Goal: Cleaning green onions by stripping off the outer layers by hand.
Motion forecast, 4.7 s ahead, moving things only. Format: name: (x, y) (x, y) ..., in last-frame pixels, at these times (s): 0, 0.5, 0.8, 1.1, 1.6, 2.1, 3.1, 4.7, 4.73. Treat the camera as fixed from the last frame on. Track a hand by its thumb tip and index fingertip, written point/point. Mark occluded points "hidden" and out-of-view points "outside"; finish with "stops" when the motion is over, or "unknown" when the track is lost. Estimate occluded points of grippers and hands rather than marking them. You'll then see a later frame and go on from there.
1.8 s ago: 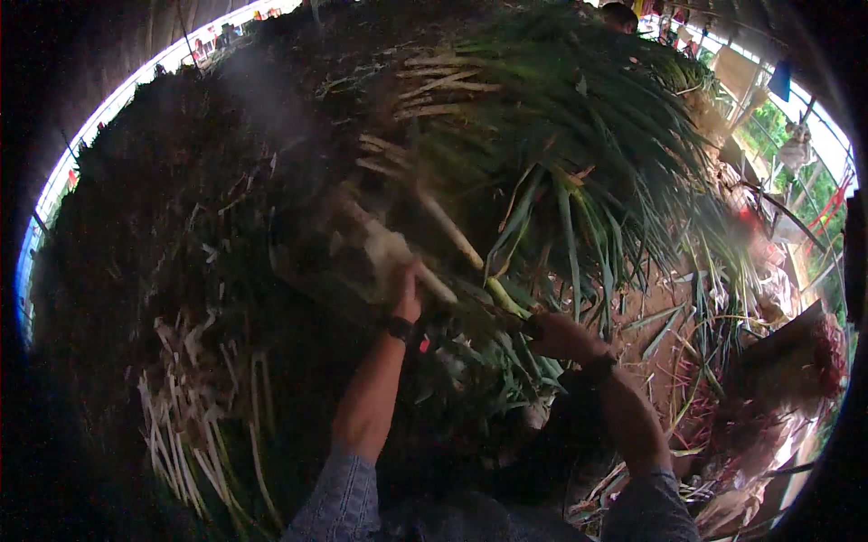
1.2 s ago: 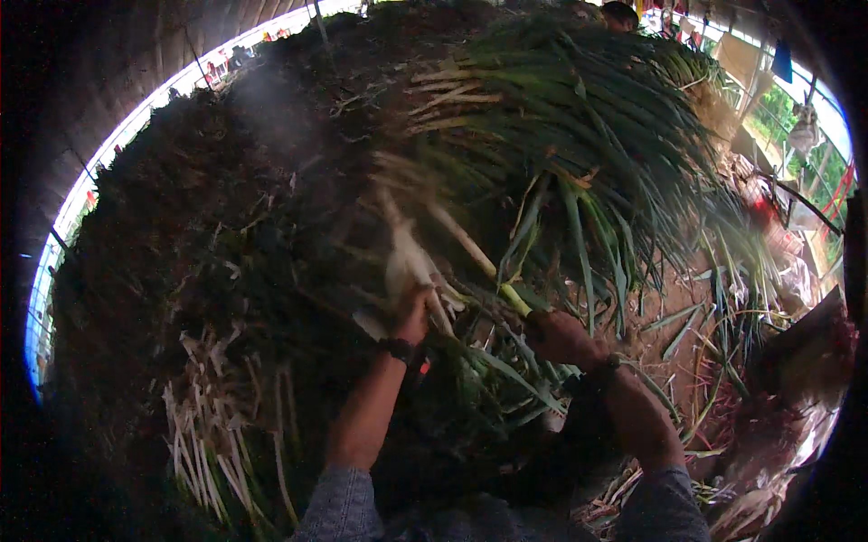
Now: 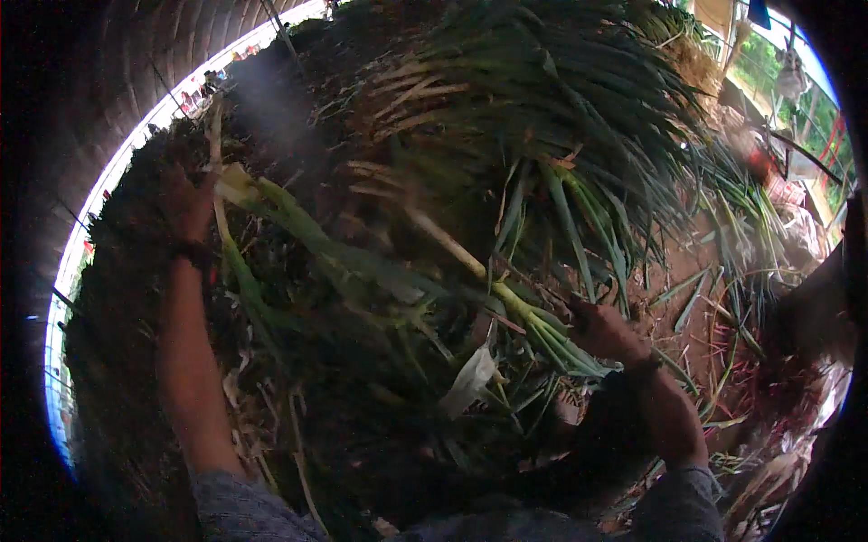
long green onion: (481, 272) (481, 272) (493, 272) (452, 265) (421, 282) (439, 274) (441, 275) (472, 291) (473, 288)
air spray gun with metal nozzle: (559, 302) (565, 310) (576, 308) (566, 309) (521, 333) (516, 313) (525, 315) (513, 292) (515, 292)
left hand: (226, 191)/(233, 193) (533, 330)/(531, 320) (533, 315)/(524, 305) (490, 300)/(492, 287) (418, 308)/(409, 298) (454, 283)/(449, 276) (430, 256)/(422, 252) (434, 255)/(450, 254) (435, 256)/(450, 254)
right hand: (573, 326)/(569, 309) (577, 326)/(582, 318) (584, 329)/(587, 319) (579, 330)/(580, 319) (533, 344)/(536, 333) (531, 333)/(527, 315) (547, 330)/(541, 314) (527, 308)/(521, 292) (526, 309)/(521, 291)

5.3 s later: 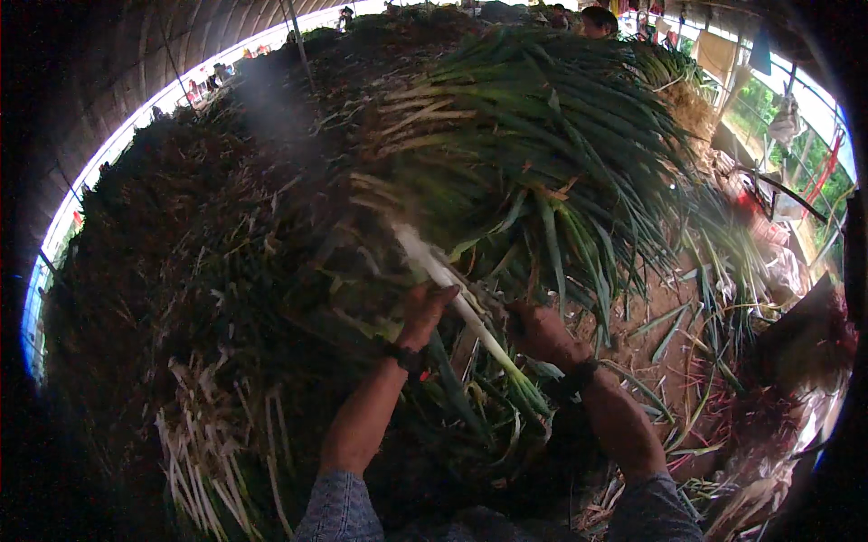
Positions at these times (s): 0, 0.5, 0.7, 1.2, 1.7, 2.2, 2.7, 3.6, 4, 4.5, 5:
long green onion: (468, 314) (462, 326) (460, 330) (457, 326) (458, 329) (173, 253) hidden hidden hidden hidden hidden
air spray gun with metal nozzle: (499, 312) (506, 320) (502, 319) (498, 328) (500, 327) (524, 329) (528, 318) (542, 309) (537, 293) (547, 301) (533, 294)
bunch of unpeeled green onions: hidden hidden hidden hidden hidden hidden hidden (405, 209) (405, 209) (422, 209) (406, 232)
left hand: (454, 288)/(451, 285) (457, 322)/(461, 306) (457, 333)/(464, 318) (457, 315)/(459, 314) (446, 312)/(453, 316) (100, 214)/(94, 198) (206, 342)/(190, 305) (419, 287)/(430, 277) (330, 199)/(329, 187) (430, 185)/(424, 181) (424, 209)/(416, 209)
right hand: (514, 327)/(509, 312) (520, 335)/(517, 323) (520, 332)/(518, 323) (518, 340)/(514, 328) (514, 342)/(509, 331) (542, 347)/(534, 335) (540, 342)/(542, 327) (554, 329)/(554, 315) (551, 318)/(550, 310) (559, 329)/(561, 310) (545, 309)/(543, 302)

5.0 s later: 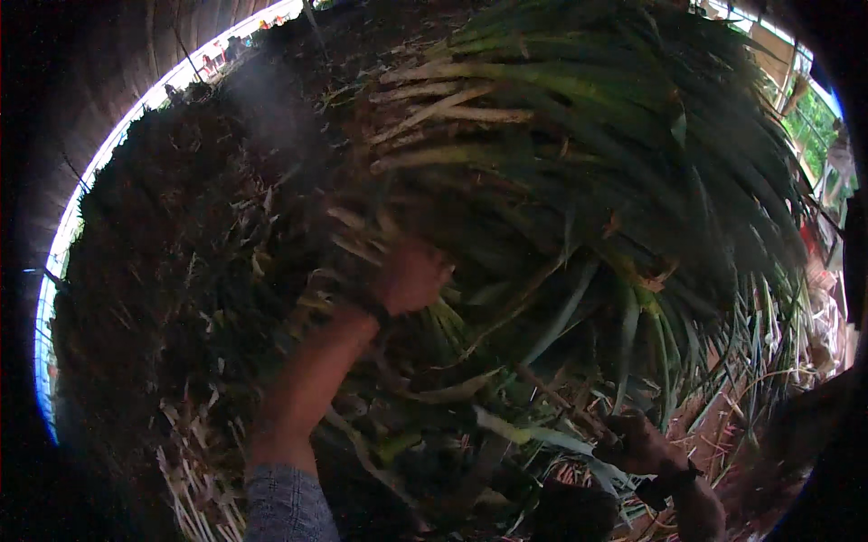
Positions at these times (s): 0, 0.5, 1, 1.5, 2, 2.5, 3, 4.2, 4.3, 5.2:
air spray gun with metal nozzle: (589, 421) (599, 415) (597, 421) (588, 438) (619, 430) (632, 438) (622, 442) (658, 461) stops
bunch of unpeeled green onions: (420, 289) (422, 278) (428, 304) (410, 354) (410, 354) (410, 354) (410, 354) (435, 411) stops
left hand: (447, 263)/(435, 259) (445, 222)/(439, 219) (432, 264)/(426, 260) (439, 282)/(434, 280) (469, 253)/(465, 249) (487, 264)/(486, 256) (500, 306)/(503, 291) (504, 391)/(524, 361) (515, 379)/(534, 347) (586, 315)/(608, 294)
right hand: (599, 448)/(599, 435) (608, 442)/(604, 427) (605, 452)/(604, 434) (600, 476)/(596, 444) (633, 460)/(630, 438) (643, 463)/(639, 443) (635, 465)/(633, 452) (661, 494)/(668, 474) (662, 492)/(668, 472) (667, 481)/(669, 476)

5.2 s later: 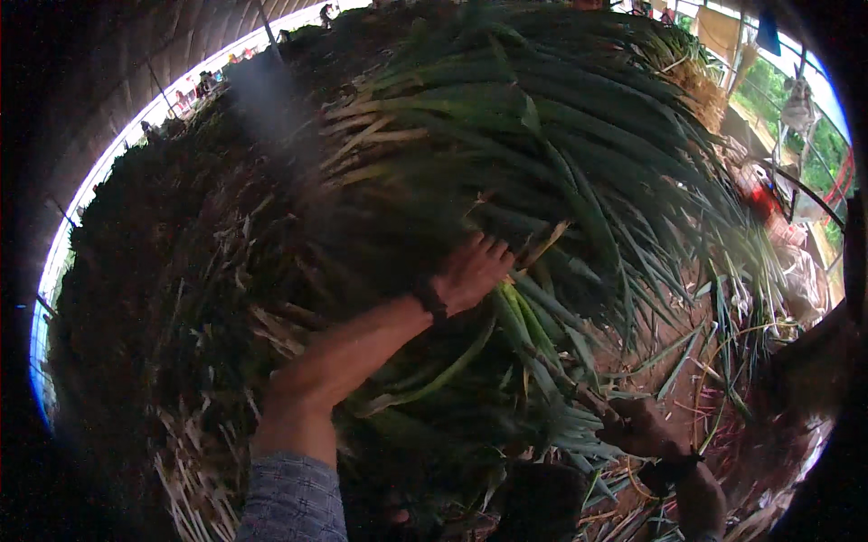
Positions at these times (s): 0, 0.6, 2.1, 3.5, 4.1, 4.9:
air spray gun with metal nozzle: (594, 404) (564, 420) (470, 430) (472, 448) (448, 411) (467, 432)
bunch of unpeeled green onions: (376, 369) (337, 377) (336, 375) (327, 378) stops
thick green onion: hidden hidden (348, 372) (371, 371) (366, 367) (360, 362)
left hand: (489, 275)/(507, 257) (439, 392)/(439, 367) (359, 390)/(363, 375) (379, 384)/(387, 389) (380, 390)/(381, 388) (386, 384)/(390, 375)
right hand: (603, 421)/(608, 418) (581, 436)/(592, 428) (493, 458)/(489, 435) (499, 467)/(488, 449) (461, 431)/(460, 413) (487, 454)/(478, 428)

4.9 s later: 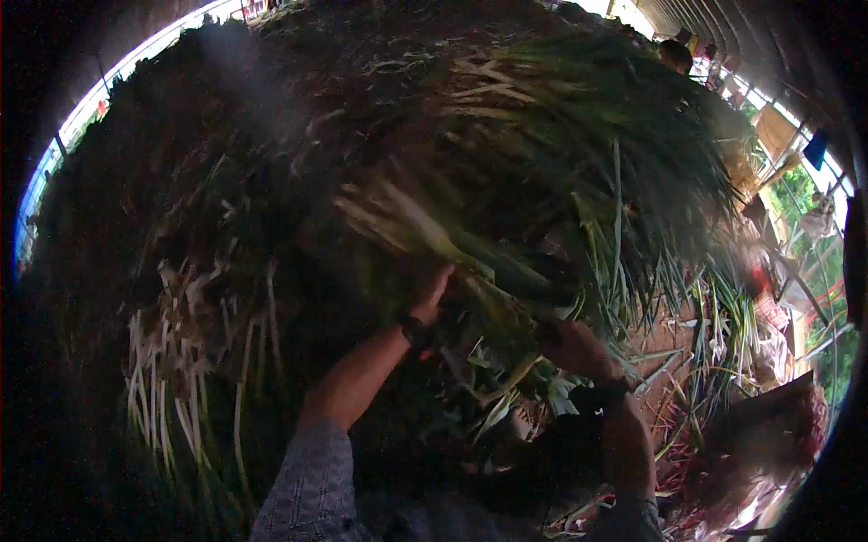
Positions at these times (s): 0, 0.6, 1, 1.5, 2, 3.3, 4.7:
air spray gun with metal nozzle: (529, 322) (530, 329) (532, 325) (522, 333) (527, 315) (521, 326) (522, 343)
thick green onion: (442, 248) (446, 237) (445, 237) (436, 230) (460, 242) (453, 248) (406, 236)
left hand: (460, 273)/(461, 269) (446, 250)/(437, 239) (458, 268)/(457, 251) (454, 230)/(445, 224) (470, 251)/(462, 258) (443, 238)/(438, 231) (411, 205)/(407, 209)
right hand: (541, 345)/(538, 321) (542, 357)/(537, 336) (549, 353)/(546, 334) (541, 359)/(543, 345) (536, 341)/(540, 323) (538, 353)/(539, 335) (531, 362)/(527, 342)

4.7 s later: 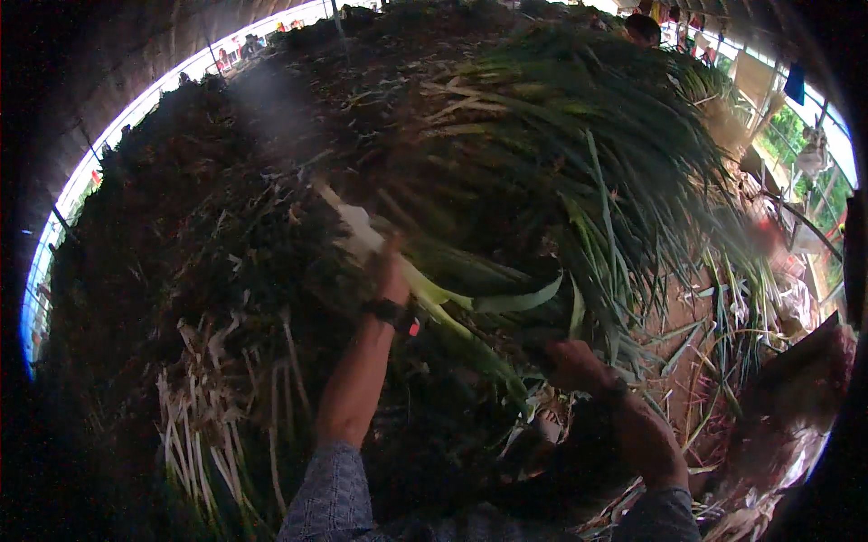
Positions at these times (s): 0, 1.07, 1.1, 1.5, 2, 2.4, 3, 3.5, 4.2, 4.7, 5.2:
air spray gun with metal nozzle: (529, 348) (539, 326) (537, 320) (538, 268) (529, 293) (527, 317) (505, 305) (502, 306) (506, 320) (497, 322) (490, 314)
thick green onion: (400, 266) (454, 288) (455, 288) (497, 289) (488, 286) (461, 281) (463, 293) (447, 306) (438, 289) (434, 291) (438, 298)
left hand: (398, 236)/(397, 240) (445, 260)/(459, 264) (446, 258)/(460, 263) (489, 296)/(496, 303) (476, 275)/(490, 283) (443, 253)/(454, 255) (477, 291)/(467, 285) (455, 288)/(449, 286) (428, 264)/(432, 258) (406, 264)/(418, 262) (423, 272)/(433, 270)
right hand: (542, 365)/(534, 346) (537, 340)/(534, 317) (536, 338)/(533, 319) (512, 315)/(509, 308) (538, 331)/(542, 305) (542, 347)/(544, 326) (525, 336)/(526, 315) (521, 339)/(528, 323) (527, 343)/(525, 319) (516, 344)/(515, 329) (509, 336)/(513, 316)

